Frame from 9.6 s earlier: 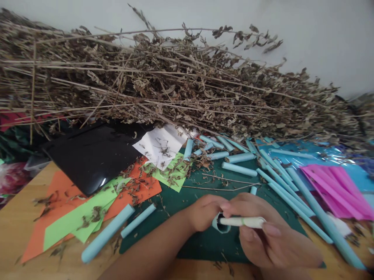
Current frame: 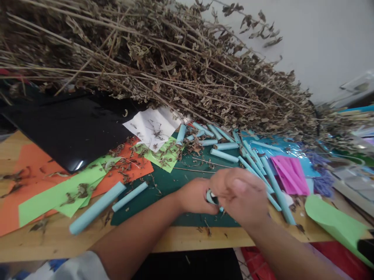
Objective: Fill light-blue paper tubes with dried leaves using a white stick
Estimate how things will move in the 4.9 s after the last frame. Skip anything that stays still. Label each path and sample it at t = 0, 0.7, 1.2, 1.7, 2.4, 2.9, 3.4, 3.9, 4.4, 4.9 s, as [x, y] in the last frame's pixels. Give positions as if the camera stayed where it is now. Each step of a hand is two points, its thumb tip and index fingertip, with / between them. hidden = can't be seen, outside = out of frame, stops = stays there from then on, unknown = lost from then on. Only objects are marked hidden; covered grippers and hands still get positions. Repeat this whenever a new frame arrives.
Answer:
wide light-blue paper tube: [211, 198] [210, 191] [211, 192] [209, 193] [209, 195] [210, 196] [233, 251] outside [207, 222] outside
white stick: [214, 194] [217, 197] [220, 199] hidden hidden hidden hidden [264, 199] [259, 199] [259, 199]
left hand: [218, 206]/[219, 199] [218, 201]/[215, 198] [216, 204]/[213, 200] [217, 206]/[213, 199] [215, 203]/[213, 201] [214, 206]/[213, 202] [247, 248]/[239, 244] outside [210, 231]/[214, 210] outside

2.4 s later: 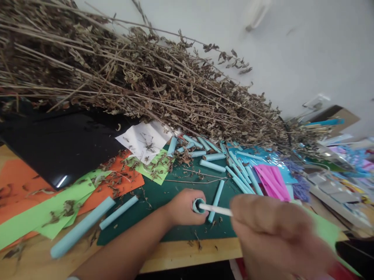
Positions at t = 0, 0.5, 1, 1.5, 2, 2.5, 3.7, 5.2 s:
wide light-blue paper tube: [199, 206] [199, 207] [219, 260] outside [195, 232] outside outside outside
left hand: [204, 214]/[203, 212] [204, 217]/[202, 213] [231, 255]/[225, 252] outside [199, 242]/[202, 220] outside outside outside

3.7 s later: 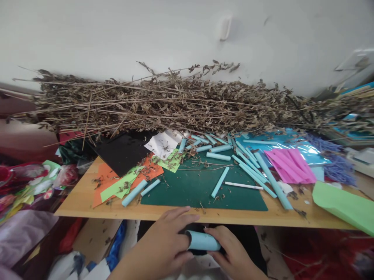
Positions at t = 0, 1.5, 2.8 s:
wide light-blue paper tube: [203, 242] [198, 247] [198, 235]
left hand: [191, 255]/[190, 250] [179, 247]/[189, 243] [173, 222]/[179, 227]
right hand: [211, 250]/[204, 231] [210, 262]/[201, 243] [212, 247]/[203, 233]

